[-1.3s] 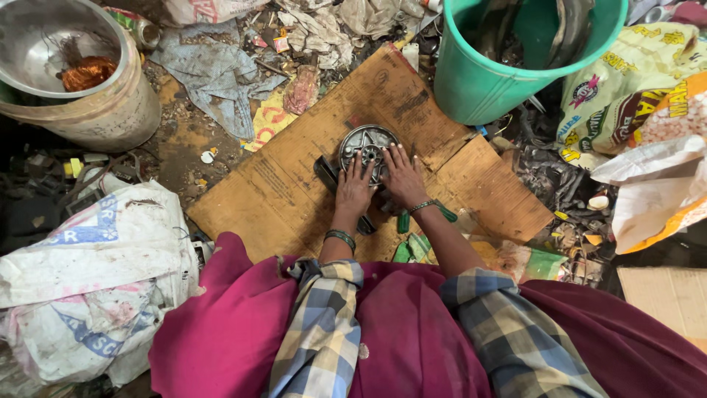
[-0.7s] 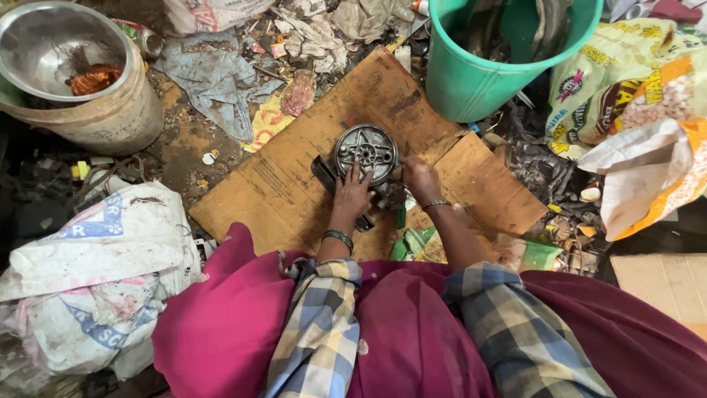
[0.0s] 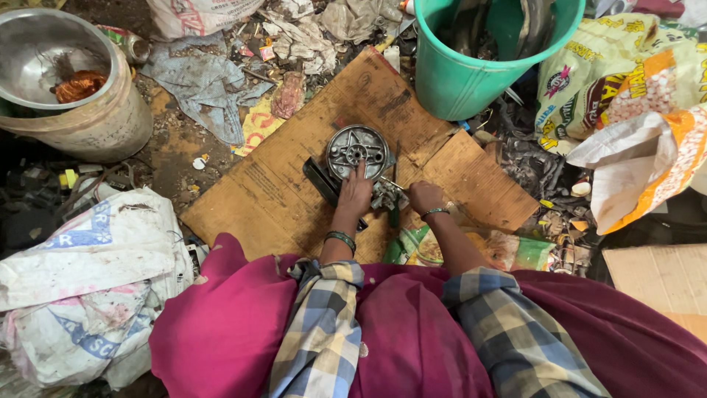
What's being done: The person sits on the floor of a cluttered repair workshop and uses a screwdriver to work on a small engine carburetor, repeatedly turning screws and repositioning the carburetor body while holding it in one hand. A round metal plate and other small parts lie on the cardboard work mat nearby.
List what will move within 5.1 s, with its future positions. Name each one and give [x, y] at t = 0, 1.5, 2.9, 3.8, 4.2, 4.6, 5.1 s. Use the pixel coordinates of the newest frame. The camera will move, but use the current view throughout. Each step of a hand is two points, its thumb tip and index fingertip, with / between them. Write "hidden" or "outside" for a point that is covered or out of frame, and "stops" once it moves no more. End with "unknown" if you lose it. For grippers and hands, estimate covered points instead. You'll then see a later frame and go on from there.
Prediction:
small metal carburetor: [384, 196] [394, 116] [437, 162] [326, 131] [360, 143] [360, 152] [346, 162]
long green-handled screwdriver: [407, 192] [502, 140] [520, 201] [441, 227] [449, 235] [448, 222] [434, 233]
left hand: [367, 189]/[370, 186] [350, 106]/[363, 97] [403, 141]/[422, 137] [285, 120]/[307, 100] [312, 125]/[328, 116] [318, 120]/[336, 115] [334, 115]/[355, 130]
right hand: [399, 185]/[411, 185] [464, 157]/[461, 135] [489, 210]/[473, 183] [471, 274]/[449, 219] [454, 269]/[442, 216] [478, 266]/[455, 222] [475, 268]/[441, 230]

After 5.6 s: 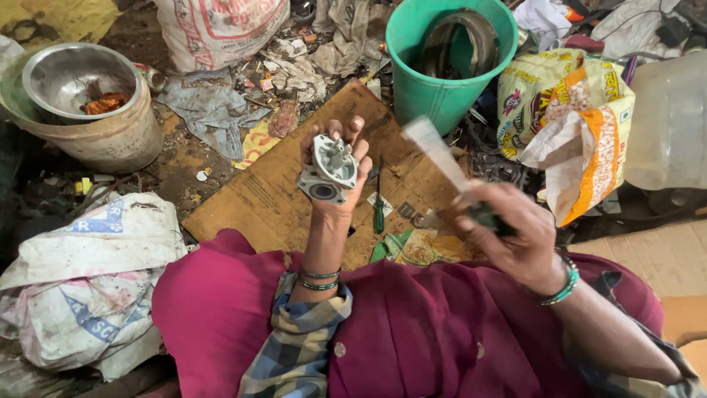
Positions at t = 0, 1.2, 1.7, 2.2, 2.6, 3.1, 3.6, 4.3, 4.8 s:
small metal carburetor: [328, 170] [415, 156] [447, 154] [438, 179] [449, 180] [439, 164] [442, 165] [435, 158] [436, 160]
long green-handled screwdriver: [461, 185] [455, 143] [487, 150] [471, 162] [474, 163] [471, 152] [476, 151] [468, 145] [473, 151]
left hand: [312, 129]/[332, 140] [385, 140]/[409, 137] [415, 156]/[423, 140] [420, 160]/[439, 146] [436, 176]/[429, 144] [419, 155]/[431, 150] [438, 168]/[422, 146] [429, 161]/[414, 146] [423, 163]/[416, 150]
right hand: [465, 221]/[474, 193] [435, 175]/[445, 146] [482, 151]/[474, 161] [473, 156]/[461, 168] [477, 155]/[462, 165] [477, 157]/[462, 158] [474, 158]/[458, 152] [443, 179]/[451, 154] [440, 181]/[455, 162]

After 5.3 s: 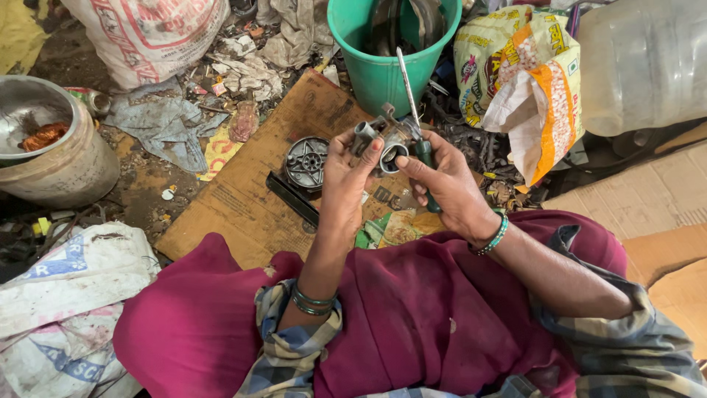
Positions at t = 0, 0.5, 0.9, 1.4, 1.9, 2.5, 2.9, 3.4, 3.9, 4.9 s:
small metal carburetor: [386, 142] [373, 143] [343, 155] [297, 146] [304, 149] [307, 149] [317, 155] [327, 159] [322, 153] [314, 145]
long green-handled screwdriver: [418, 130] [407, 138] [396, 159] [402, 177] [386, 186] [386, 182] [390, 187] [395, 190] [393, 187] [383, 181]
left hand: [375, 144]/[363, 132] [345, 137]/[355, 116] [310, 132]/[333, 123] [254, 127]/[280, 120] [252, 124]/[290, 120] [260, 126]/[295, 122] [269, 124]/[308, 126] [289, 133]/[321, 136] [282, 129]/[315, 130] [270, 132]/[299, 125]
right hand: [400, 160]/[400, 138] [397, 159]/[395, 152] [398, 187]/[394, 146] [433, 203]/[418, 169] [417, 212]/[398, 181] [417, 209]/[400, 178] [427, 219]/[403, 186] [441, 227]/[404, 184] [438, 219]/[405, 183] [415, 204]/[390, 177]

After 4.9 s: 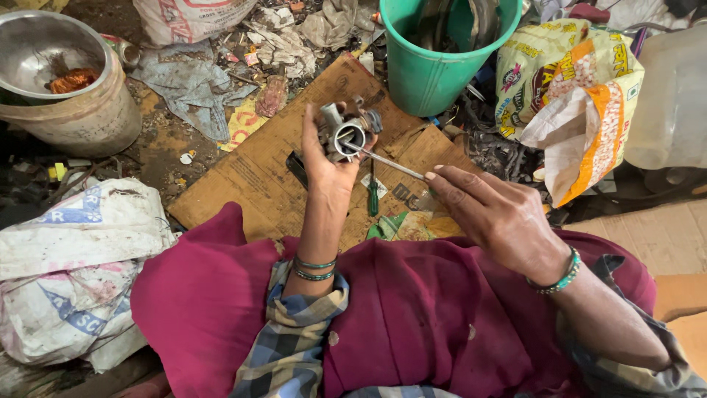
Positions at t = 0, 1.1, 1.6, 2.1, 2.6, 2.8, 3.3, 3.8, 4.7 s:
small metal carburetor: [347, 130] [350, 129] [346, 134] [344, 137] [333, 146] [313, 149] [314, 141] [334, 119] [409, 154]
long green-handled screwdriver: [422, 178] [430, 172] [438, 181] [435, 189] [432, 195] [418, 202] [408, 186] [424, 158] [453, 138]
left hand: [305, 110]/[335, 108] [317, 108]/[337, 108] [301, 99]/[331, 95] [295, 95]/[340, 98] [296, 117]/[310, 106] [287, 110]/[298, 105] [287, 113]/[302, 116] [303, 112]/[318, 99] [379, 137]/[425, 139]
right hand: [451, 206]/[432, 176] [459, 199]/[453, 172] [469, 212]/[462, 183] [464, 220]/[454, 192] [454, 232]/[442, 196] [442, 246]/[428, 201] [427, 233]/[413, 183] [438, 196]/[436, 159] [439, 181]/[457, 153]

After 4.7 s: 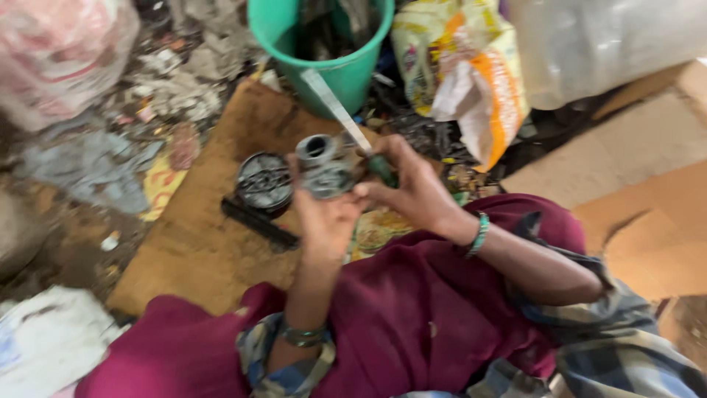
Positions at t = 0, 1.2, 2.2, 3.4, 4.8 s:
small metal carburetor: [325, 168] [364, 147] [358, 161] [366, 164] [325, 174]
long green-handled screwdriver: [359, 140] [380, 131] [390, 108] [414, 92] [380, 150]
left hand: [290, 160]/[337, 147] [346, 162]/[328, 122] [371, 176]/[340, 138] [365, 174]/[349, 144] [311, 151]/[319, 137]
right hand: [360, 186]/[369, 153] [391, 142]/[372, 136] [364, 186]/[381, 139] [379, 172]/[400, 131] [372, 168]/[364, 151]

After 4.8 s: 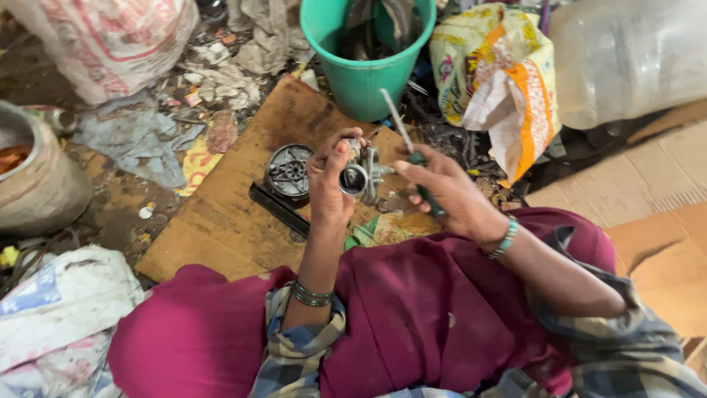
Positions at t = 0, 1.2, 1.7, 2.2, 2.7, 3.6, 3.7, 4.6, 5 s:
small metal carburetor: [357, 169] [318, 161] [319, 161] [316, 162] [313, 165] stops
long green-handled screwdriver: [412, 153] [411, 192] [411, 191] [403, 190] [394, 192] [388, 190] stops
left hand: [346, 146]/[355, 134] [325, 139]/[324, 125] [326, 138]/[323, 124] [326, 140]/[324, 131] [320, 141]/[320, 135] [320, 143]/[318, 138] stops
right hand: [403, 168]/[396, 152] [443, 211]/[425, 183] [440, 209]/[422, 183] [426, 205]/[413, 183] [417, 209]/[408, 184] [403, 199]/[411, 189] [403, 202]/[417, 194] [395, 195]/[411, 186] [394, 205]/[414, 189]

